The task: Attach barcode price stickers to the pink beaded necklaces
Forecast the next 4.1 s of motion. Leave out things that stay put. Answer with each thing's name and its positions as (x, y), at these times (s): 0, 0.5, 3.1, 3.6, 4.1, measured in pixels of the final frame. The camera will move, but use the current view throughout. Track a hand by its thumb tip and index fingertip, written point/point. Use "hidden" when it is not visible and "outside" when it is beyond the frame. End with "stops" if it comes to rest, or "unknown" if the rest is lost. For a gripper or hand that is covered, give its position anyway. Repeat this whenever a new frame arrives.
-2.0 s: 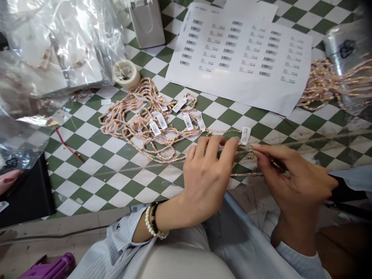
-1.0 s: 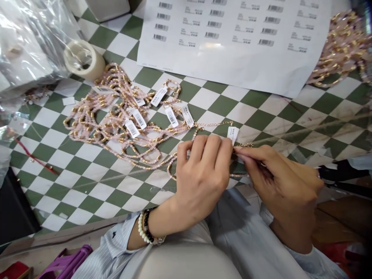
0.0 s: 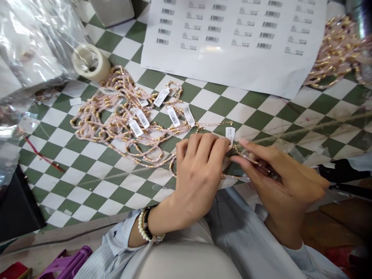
pink and gold beaded necklace: hidden (206, 193) hidden (67, 185) (67, 185)
left hand: (226, 149)/(226, 147) (192, 183)/(193, 194) unknown
right hand: (239, 159)/(239, 145) (200, 195)/(192, 175) unknown

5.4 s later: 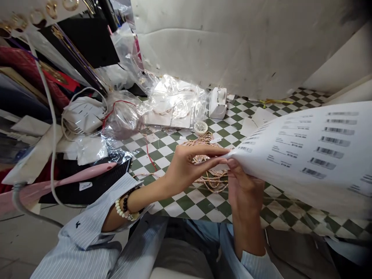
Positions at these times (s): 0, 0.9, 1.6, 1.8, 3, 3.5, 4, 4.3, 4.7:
pink and gold beaded necklace: hidden hidden hidden hidden (204, 188) (207, 182) (199, 180) (225, 188) (236, 188)
white barcode sticker sheet: (311, 151) (284, 132) (272, 139) stops
white barcode price sticker: (238, 152) (189, 132) (225, 179) (283, 190) hidden (237, 185) (227, 212) (220, 230) (250, 194)
left hand: (228, 161)/(233, 152) (183, 120)/(186, 127) (235, 184)/(230, 170) (235, 174)/(234, 177) (255, 196)/(255, 198) (242, 194)/(241, 198) (225, 186)/(227, 191) (225, 178)/(225, 184) (238, 196)/(232, 203)
right hand: (228, 156)/(240, 142) (256, 147)/(267, 138) (226, 181)/(228, 182) (286, 188)/(286, 193) (255, 214)/(249, 220) (246, 199)/(238, 210) unknown

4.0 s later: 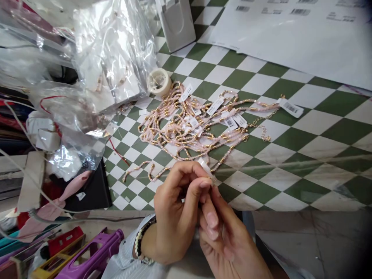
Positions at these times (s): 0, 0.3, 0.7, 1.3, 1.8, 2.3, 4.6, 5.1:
pink and gold beaded necklace: (169, 168) (204, 174) (207, 188) (199, 210) (189, 207) (185, 185) (172, 237) (124, 226)
white barcode price sticker: (214, 210) (209, 233) (250, 180) (226, 172) (213, 193) (200, 197) (182, 215) (180, 223)
left hand: (203, 172)/(206, 180) (194, 161)/(194, 174) (204, 205)/(195, 218) (196, 223)/(187, 234) (189, 199)/(190, 192) (213, 210)/(199, 205) (167, 235)/(167, 252) (170, 228)/(172, 243)

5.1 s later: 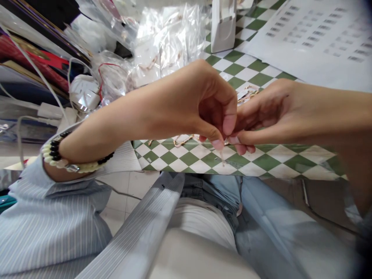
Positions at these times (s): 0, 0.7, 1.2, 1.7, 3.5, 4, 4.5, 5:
pink and gold beaded necklace: (189, 139) (190, 139) (194, 142) (221, 129) (210, 138) (169, 129) (169, 131) (172, 131)
white barcode price sticker: (225, 146) (227, 142) (232, 142) (227, 147) (215, 137) (215, 132) stops
left hand: (223, 141)/(230, 141) (231, 139)/(232, 138) (230, 137)/(237, 138) (231, 147)/(231, 139) (221, 124)/(219, 122) (215, 127)/(215, 120) stops

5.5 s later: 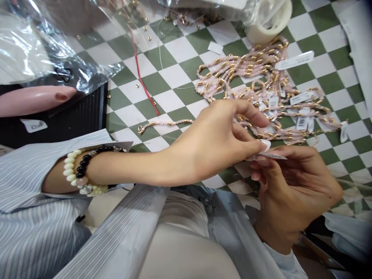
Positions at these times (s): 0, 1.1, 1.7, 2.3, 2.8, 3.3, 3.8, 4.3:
left hand: (264, 145)/(269, 130) (261, 145)/(268, 130) (265, 145)/(270, 132) (276, 137)/(276, 132) (280, 143)/(279, 133) (310, 145)/(283, 125) (314, 145)/(282, 123) (299, 131)/(277, 117)

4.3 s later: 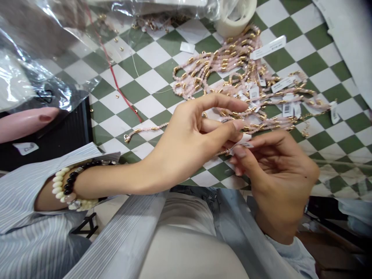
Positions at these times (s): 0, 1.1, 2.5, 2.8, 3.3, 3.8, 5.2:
pink and gold beaded necklace: (164, 126) (169, 125) (212, 156) (210, 158) (213, 160) (226, 159) (324, 144)
white barcode price sticker: (244, 142) (259, 137) (253, 123) (251, 130) (250, 140) (254, 113) outside
left hand: (270, 120)/(252, 108) (274, 146)/(254, 114) (275, 123)/(245, 102) (284, 140)/(258, 135) (290, 143)/(254, 144) (285, 69)/(260, 107) (204, 142)/(190, 162)
right hand: (234, 145)/(245, 148) (243, 146)/(261, 147) (241, 133)/(251, 130) (248, 133)/(248, 139) (243, 139)/(248, 144) (244, 120)/(244, 138) outside

